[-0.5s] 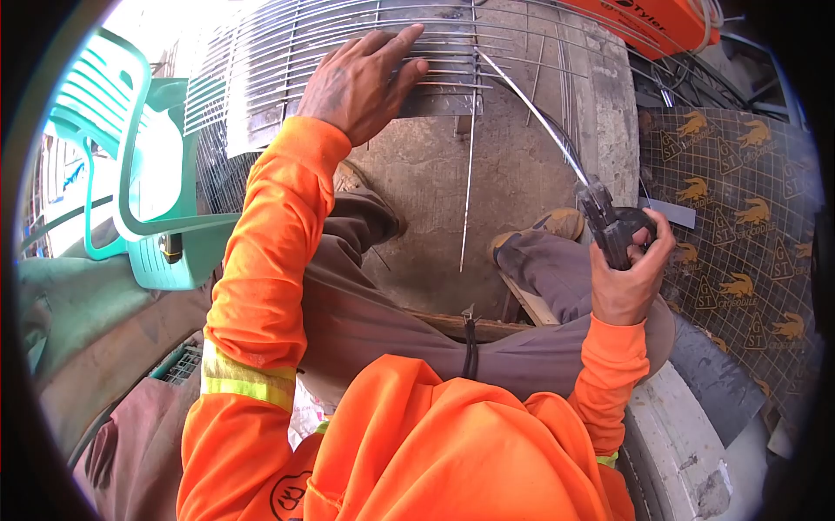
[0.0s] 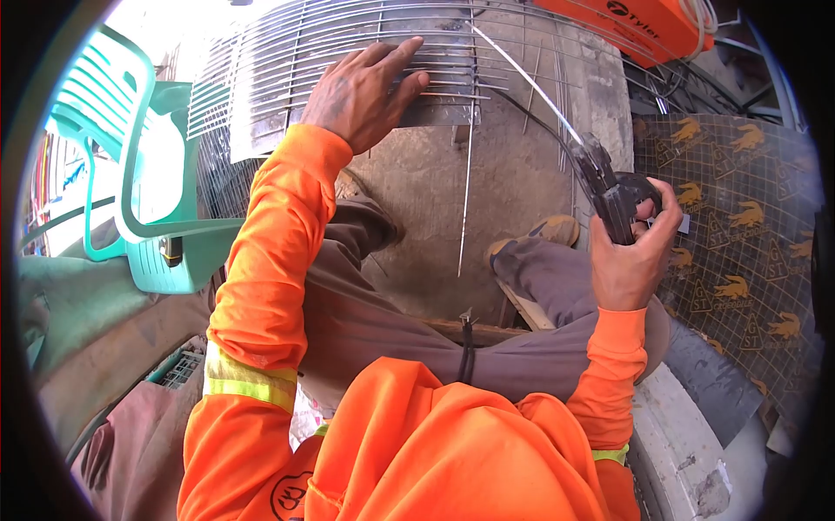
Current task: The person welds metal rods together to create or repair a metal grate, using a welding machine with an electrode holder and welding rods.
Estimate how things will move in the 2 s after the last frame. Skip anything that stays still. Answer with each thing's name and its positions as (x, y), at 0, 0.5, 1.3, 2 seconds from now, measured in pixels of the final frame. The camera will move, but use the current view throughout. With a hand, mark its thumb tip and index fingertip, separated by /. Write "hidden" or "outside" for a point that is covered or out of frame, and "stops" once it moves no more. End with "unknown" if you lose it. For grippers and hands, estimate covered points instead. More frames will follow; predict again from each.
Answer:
black electrode holder with welding rod: (608, 193) (623, 139) (669, 57) (649, 77)
right hand: (599, 212)/(652, 179) (626, 171)/(669, 122) (685, 104)/(703, 44) (676, 121)/(691, 58)

